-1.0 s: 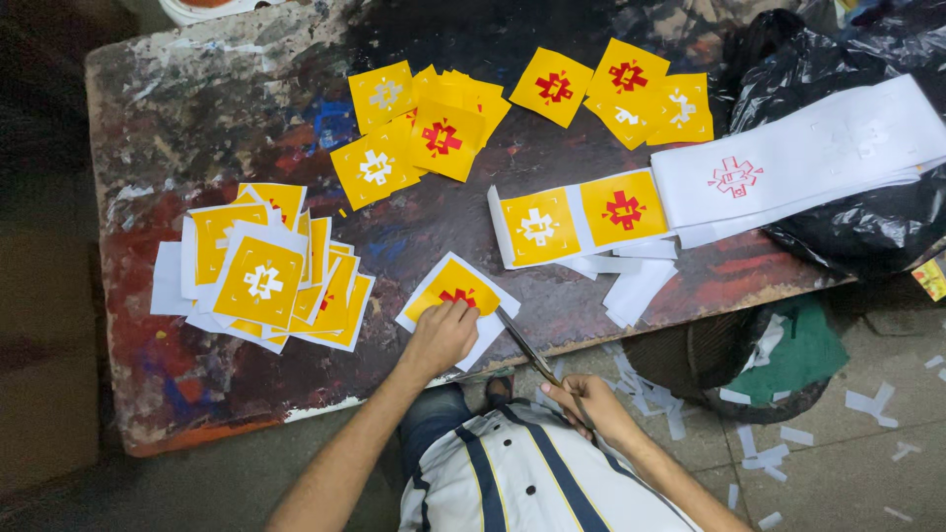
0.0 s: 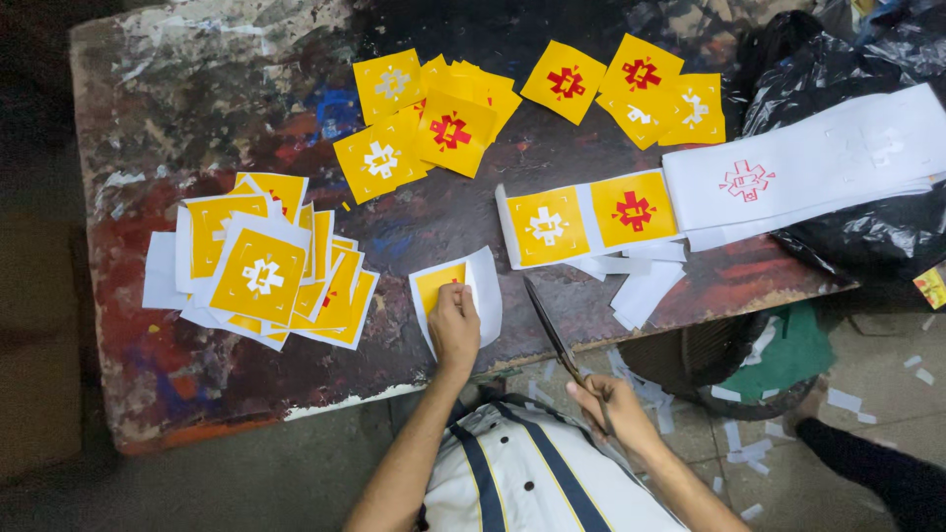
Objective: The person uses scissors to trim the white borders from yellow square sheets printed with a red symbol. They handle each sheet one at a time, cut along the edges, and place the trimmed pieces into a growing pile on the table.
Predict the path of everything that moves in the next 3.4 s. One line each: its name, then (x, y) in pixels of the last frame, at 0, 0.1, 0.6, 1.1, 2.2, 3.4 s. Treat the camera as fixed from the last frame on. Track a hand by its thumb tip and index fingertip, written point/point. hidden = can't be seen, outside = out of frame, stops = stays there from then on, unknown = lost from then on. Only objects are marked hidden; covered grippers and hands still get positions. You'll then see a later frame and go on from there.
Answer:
large metal scissors: (568, 362) (566, 372) (556, 399) (556, 400) (518, 362) (497, 321)
right hand: (572, 385)/(591, 410) (571, 397)/(590, 425) (559, 428)/(585, 449) (563, 437)/(589, 460) (515, 383)/(543, 411) (493, 337)/(516, 364)

